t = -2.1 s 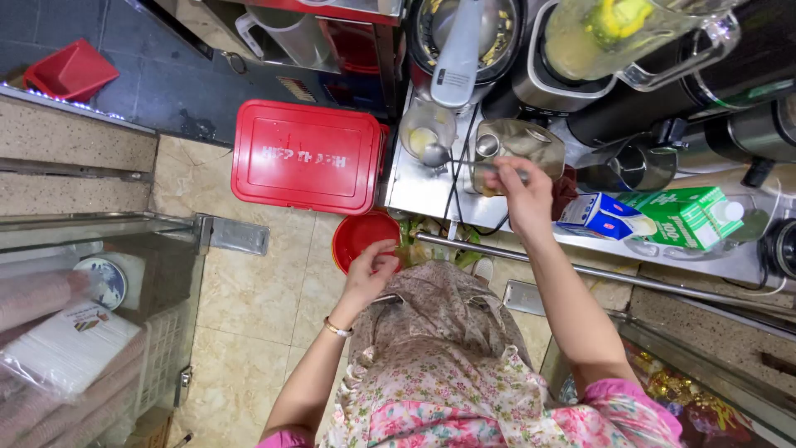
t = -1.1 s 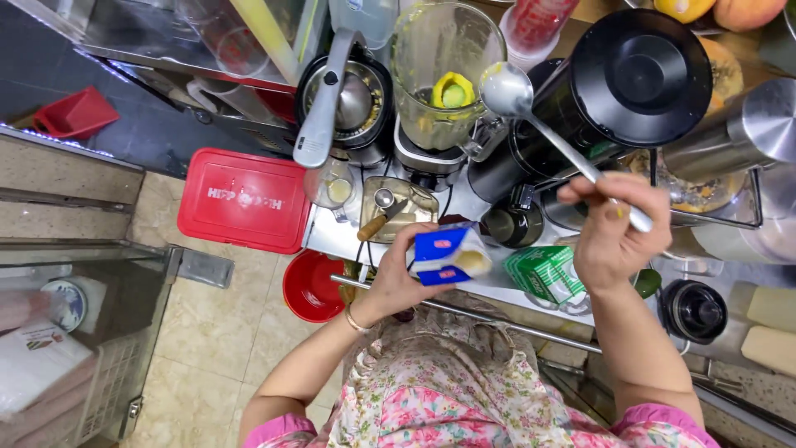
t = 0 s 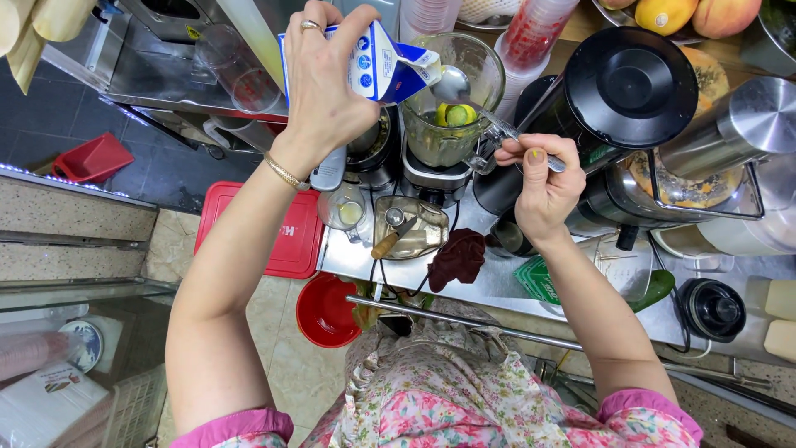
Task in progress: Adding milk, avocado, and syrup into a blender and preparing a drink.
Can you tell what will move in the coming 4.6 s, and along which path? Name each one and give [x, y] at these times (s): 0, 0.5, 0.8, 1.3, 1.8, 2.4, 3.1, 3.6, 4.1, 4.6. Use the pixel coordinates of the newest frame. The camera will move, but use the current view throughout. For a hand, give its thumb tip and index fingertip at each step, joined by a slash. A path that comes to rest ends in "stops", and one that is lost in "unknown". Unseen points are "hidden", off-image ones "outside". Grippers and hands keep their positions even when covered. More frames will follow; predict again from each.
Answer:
blue and white carton: [373, 65] [371, 63] [378, 59] [376, 55] [370, 58] [371, 56] [494, 287] [511, 284] [523, 289] [528, 275]
green milk carton: [539, 280] [539, 280] [539, 280] [539, 280] [539, 280] [539, 280] [539, 280] [583, 267] [571, 257] [507, 302]
small white screw cap: [594, 271] [594, 271] [594, 271] [594, 271] [594, 271] [594, 271] [594, 271] [594, 271] [575, 287] [552, 308]
left hand: [362, 89]/[371, 19] [355, 88]/[378, 27] [370, 91]/[367, 8] [351, 88]/[357, 7] [354, 84]/[375, 18] [356, 84]/[361, 8] [465, 318]/[462, 266] [488, 313]/[485, 269] [508, 314]/[506, 274] [395, 227]/[403, 210]
right hand: [532, 151]/[527, 141] [528, 150]/[521, 140] [533, 151]/[526, 141] [507, 155]/[501, 148] [530, 147]/[524, 137] [534, 144]/[528, 132] [724, 292]/[749, 296] [572, 293]/[606, 268] [568, 287]/[607, 236] [522, 342]/[555, 270]

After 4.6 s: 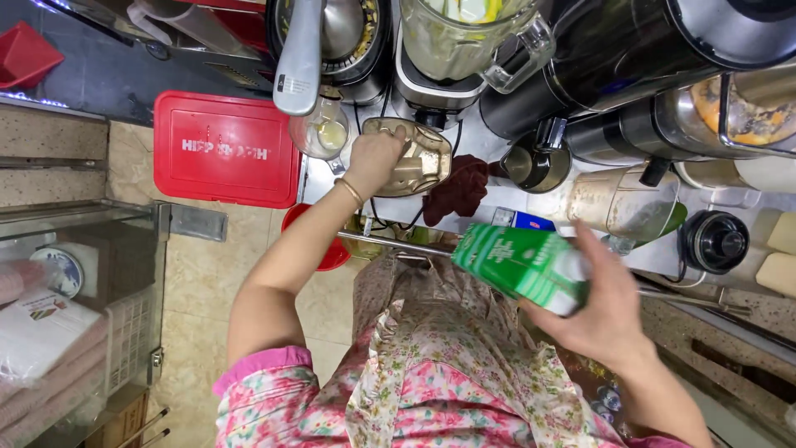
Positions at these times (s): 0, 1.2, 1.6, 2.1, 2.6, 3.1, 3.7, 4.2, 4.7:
green milk carton: [522, 265] [476, 242] [481, 245] [485, 245] [485, 245] [485, 245] [484, 244] [475, 241] [461, 223]
small white screw cap: [571, 266] hidden [504, 249] [504, 247] [504, 247] [504, 247] [504, 247] [507, 235] [511, 201]
small clear plastic measuring cup: [404, 152] [401, 146] [401, 145] [410, 232] [426, 217] [477, 179] stops
dark red cloth: [456, 189] [456, 189] [456, 189] [453, 185] [451, 190] [619, 228] [558, 194] stops
left hand: [386, 154]/[396, 133] [400, 161]/[393, 134] [377, 128]/[389, 117] [406, 264]/[414, 224] [433, 236]/[422, 203] [459, 196]/[466, 163] [461, 269]/[457, 212] [458, 265]/[450, 219] [440, 249]/[427, 202]
right hand: [531, 299]/[582, 224] [459, 272]/[508, 216] [479, 252]/[515, 207] [452, 212]/[453, 179] [477, 197]/[469, 176] [657, 238]/[674, 225] [502, 258]/[527, 236] [513, 251]/[505, 229] [510, 216]/[501, 204]

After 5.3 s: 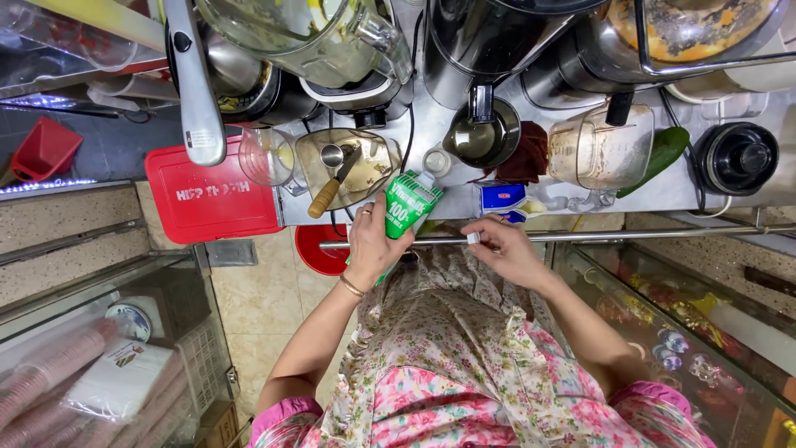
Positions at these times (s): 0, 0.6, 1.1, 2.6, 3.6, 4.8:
blue and white carton: [504, 203] [504, 203] [504, 203] [504, 203] [504, 203] [525, 194]
green milk carton: [408, 207] [410, 204] [411, 205] [437, 224] [447, 239] [500, 218]
small white screw cap: [473, 238] [476, 237] [476, 234] [463, 217] [468, 241] [513, 223]
left hand: [408, 229]/[381, 191] [411, 225]/[385, 187] [411, 227]/[385, 189] [421, 256]/[403, 209] [426, 269]/[414, 221] [472, 243]/[474, 197]
right hand: [470, 250]/[465, 234] [474, 247]/[469, 233] [473, 245]/[468, 229] [473, 225]/[459, 202] [471, 242]/[491, 228] [548, 201]/[540, 186]

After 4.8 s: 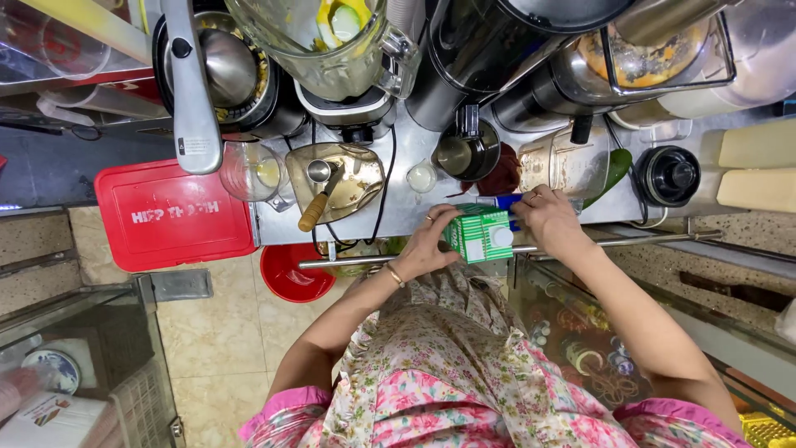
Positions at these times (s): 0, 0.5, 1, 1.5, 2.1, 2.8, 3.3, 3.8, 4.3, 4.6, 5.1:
blue and white carton: [507, 209] [520, 220] stops
small clear plastic measuring cup: [422, 178] [422, 178] [419, 189] [420, 188] [404, 211] [399, 220] [393, 236] [384, 247] [372, 248] [340, 246] [194, 54]
dark metal pitcher: [468, 149] [462, 154] [454, 163] [452, 164] [435, 184] [422, 184] [414, 199] [404, 206] [403, 215] [422, 197] [434, 188]
left hand: [458, 258]/[459, 213] [434, 199]/[401, 164] [431, 200]/[412, 175] [430, 199]/[413, 171] [416, 219]/[398, 195] [411, 227]/[391, 203] [403, 240]/[385, 218] [395, 250]/[376, 227] [387, 252]/[364, 229] [362, 256]/[334, 224] [238, 99]/[154, 7]
right hand: [526, 215]/[518, 202] [488, 152]/[495, 128] [486, 158]/[488, 142] [483, 153]/[489, 142] [466, 173]/[459, 144] [444, 185]/[432, 149] [439, 201]/[422, 168] [432, 209]/[411, 174] [443, 193]/[424, 163] [457, 179]/[451, 154] [462, 175]/[455, 155]

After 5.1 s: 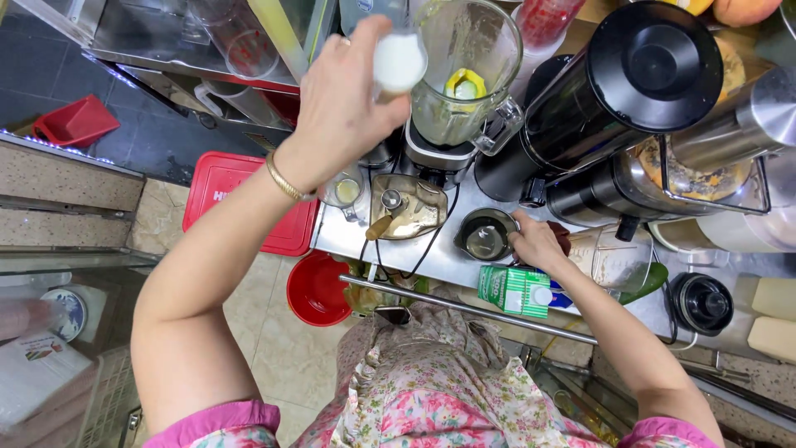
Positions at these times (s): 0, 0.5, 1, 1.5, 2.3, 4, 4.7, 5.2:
small clear plastic measuring cup: [398, 62] [439, 23] [441, 6] [438, 138] [434, 264] hidden [359, 63] [384, 197]
dark metal pitcher: [486, 235] [509, 233] [528, 218] [510, 229] [470, 243] [511, 222] [530, 212] [530, 212]
left hand: [401, 100]/[387, 31] [420, 28]/outside [462, 45]/[475, 23] unknown
right hand: [513, 233]/[510, 216] [533, 239]/[531, 240] [548, 228]/[545, 230] [538, 228]/[537, 225] [501, 238]/[497, 214] [533, 227]/[527, 227] [697, 292]/[684, 282] [795, 355]/outside

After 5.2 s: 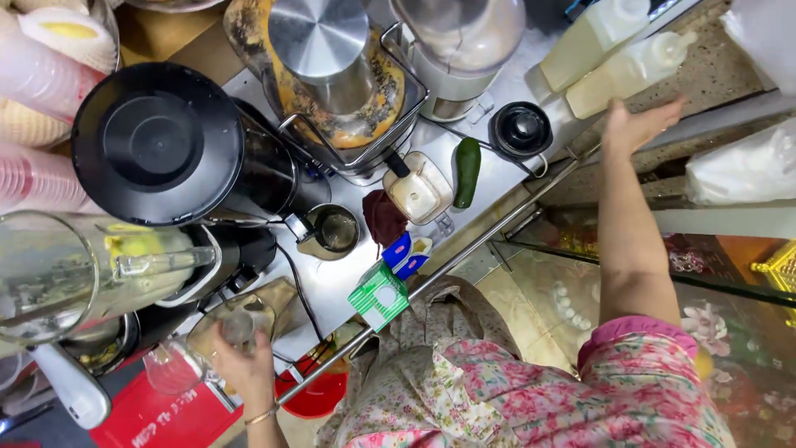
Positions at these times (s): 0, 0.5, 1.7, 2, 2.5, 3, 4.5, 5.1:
long metal spoon: hidden [64, 312] [64, 312] [64, 312] [64, 312] [64, 312] hidden [80, 271]
small clear plastic measuring cup: [240, 326] [284, 308] stops
dark red cloth: [382, 217] [382, 217] [290, 311] [300, 315] [322, 278] stops
translucent syrup squeeze bottle: [626, 72] [626, 72] [626, 72] [626, 72] [626, 72] [633, 100] [293, 411] outside
left hand: [258, 332]/[217, 323] [305, 322]/[286, 311] [283, 354]/[274, 296] [303, 317]/[292, 310] [342, 296]/[326, 278] [316, 306]/[282, 281] outside outside
right hand: [612, 107]/[682, 97] [461, 207]/[470, 188] [319, 320]/[288, 318] [472, 180]/[473, 163] [603, 108]/[681, 89] [618, 106]/[691, 82] [165, 396]/[173, 400] [65, 270]/[64, 268]

